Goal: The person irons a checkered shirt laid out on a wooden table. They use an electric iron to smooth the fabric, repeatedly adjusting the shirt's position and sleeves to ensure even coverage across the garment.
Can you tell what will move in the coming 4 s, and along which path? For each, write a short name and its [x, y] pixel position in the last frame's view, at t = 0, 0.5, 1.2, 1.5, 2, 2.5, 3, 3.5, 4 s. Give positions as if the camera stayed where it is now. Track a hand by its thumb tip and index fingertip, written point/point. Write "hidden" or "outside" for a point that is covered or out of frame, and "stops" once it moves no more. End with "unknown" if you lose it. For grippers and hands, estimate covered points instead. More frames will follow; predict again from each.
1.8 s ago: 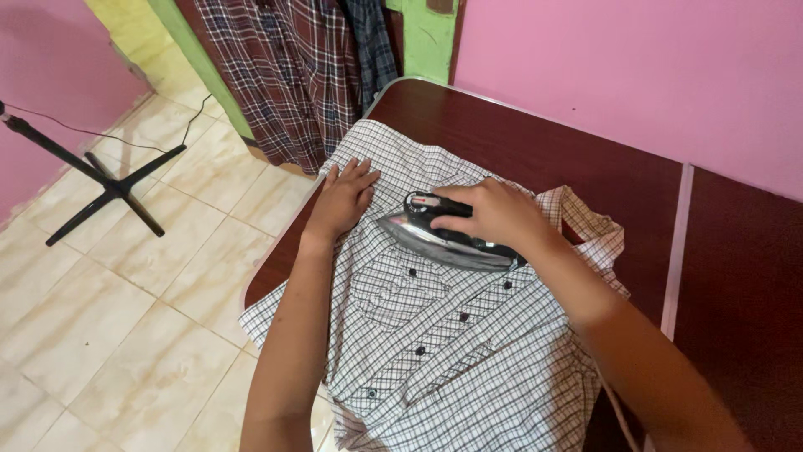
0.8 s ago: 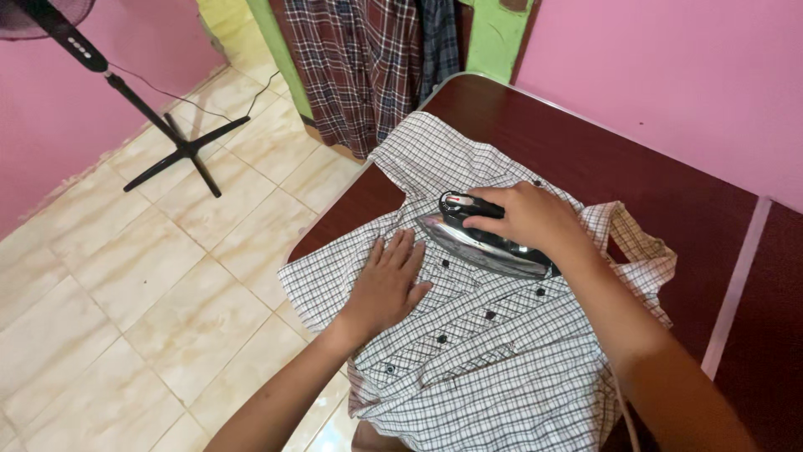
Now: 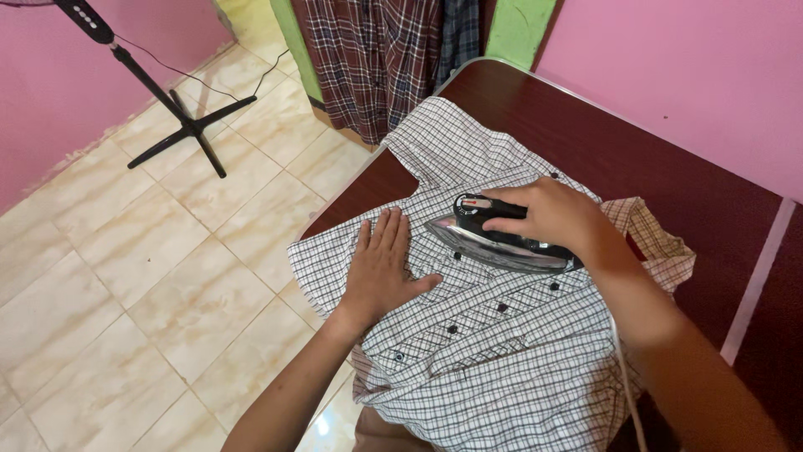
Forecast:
black and silver electric iron: [502, 237] [500, 222] [508, 215] [505, 214] [503, 213] [501, 226] [487, 222] [478, 220] [474, 221]
left hand: [441, 280]/[400, 216] [446, 288]/[395, 216] [398, 212]/[405, 201] [416, 208]/[411, 202] [399, 197]/[401, 187] [427, 228]/[419, 181] [422, 231]/[395, 177] [402, 210]/[395, 204] [399, 207]/[392, 202]
right hand: [486, 227]/[479, 195] [483, 202]/[488, 177] [489, 188]/[498, 168] [487, 189]/[495, 167] [485, 190]/[491, 167] [488, 212]/[488, 182] [470, 204]/[472, 182] [462, 201]/[463, 179] [458, 204]/[462, 178]

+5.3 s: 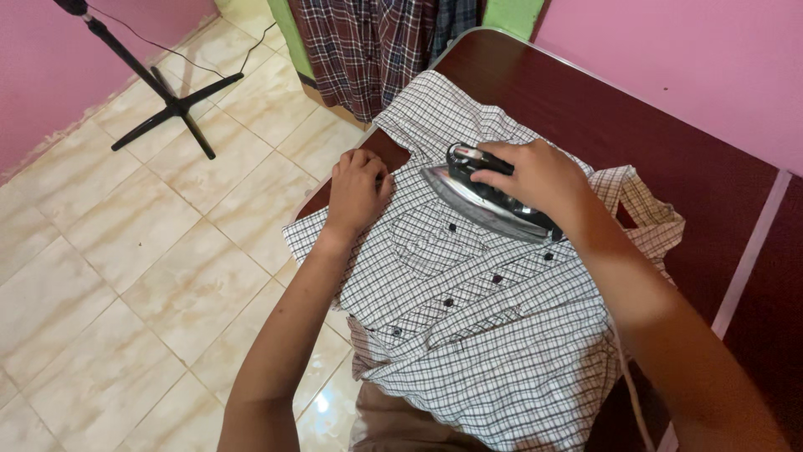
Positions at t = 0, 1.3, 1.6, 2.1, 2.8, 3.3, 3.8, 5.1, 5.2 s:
black and silver electric iron: [491, 196] [489, 249] [499, 238] [497, 237] [476, 256] [497, 212] [484, 189] stops
left hand: [390, 179]/[384, 175] [392, 180]/[384, 175] [392, 179]/[386, 175] [393, 178]/[386, 172] [391, 178]/[385, 173] [393, 181]/[386, 174] [380, 232]/[384, 217] [481, 386]/[490, 382] [477, 406]/[486, 403]
right hand: [475, 176]/[476, 151] [490, 250]/[464, 220] [497, 239]/[476, 209] [493, 237]/[478, 209] [477, 263]/[452, 231] [499, 203]/[484, 169] [465, 164]/[467, 142] stops

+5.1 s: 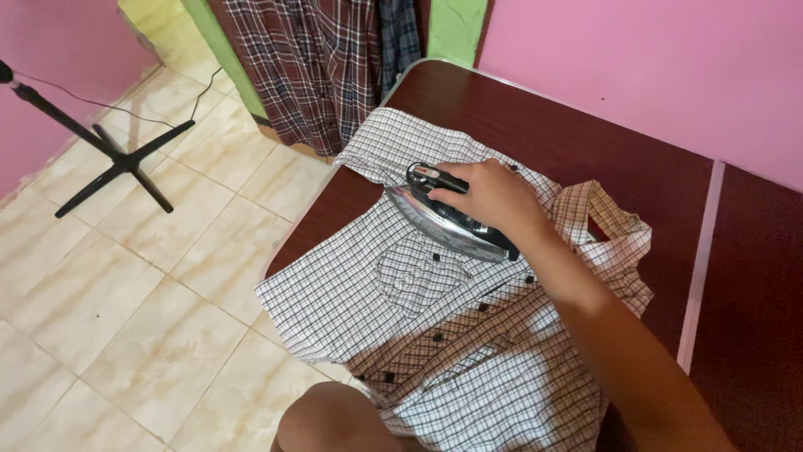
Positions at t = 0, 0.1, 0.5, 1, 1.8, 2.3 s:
black and silver electric iron: [452, 215] [450, 213] [465, 206] [560, 183] [527, 196] [545, 187]
left hand: [477, 411]/[486, 405] [477, 432]/[485, 427] [429, 224]/[419, 221] [464, 186]/[467, 160] [473, 210]/[452, 149] [470, 211]/[446, 146]
right hand: [432, 194]/[433, 169] [432, 194]/[434, 169] [450, 176]/[452, 154] [555, 146]/[559, 131] [517, 164]/[529, 151] [542, 147]/[555, 145]

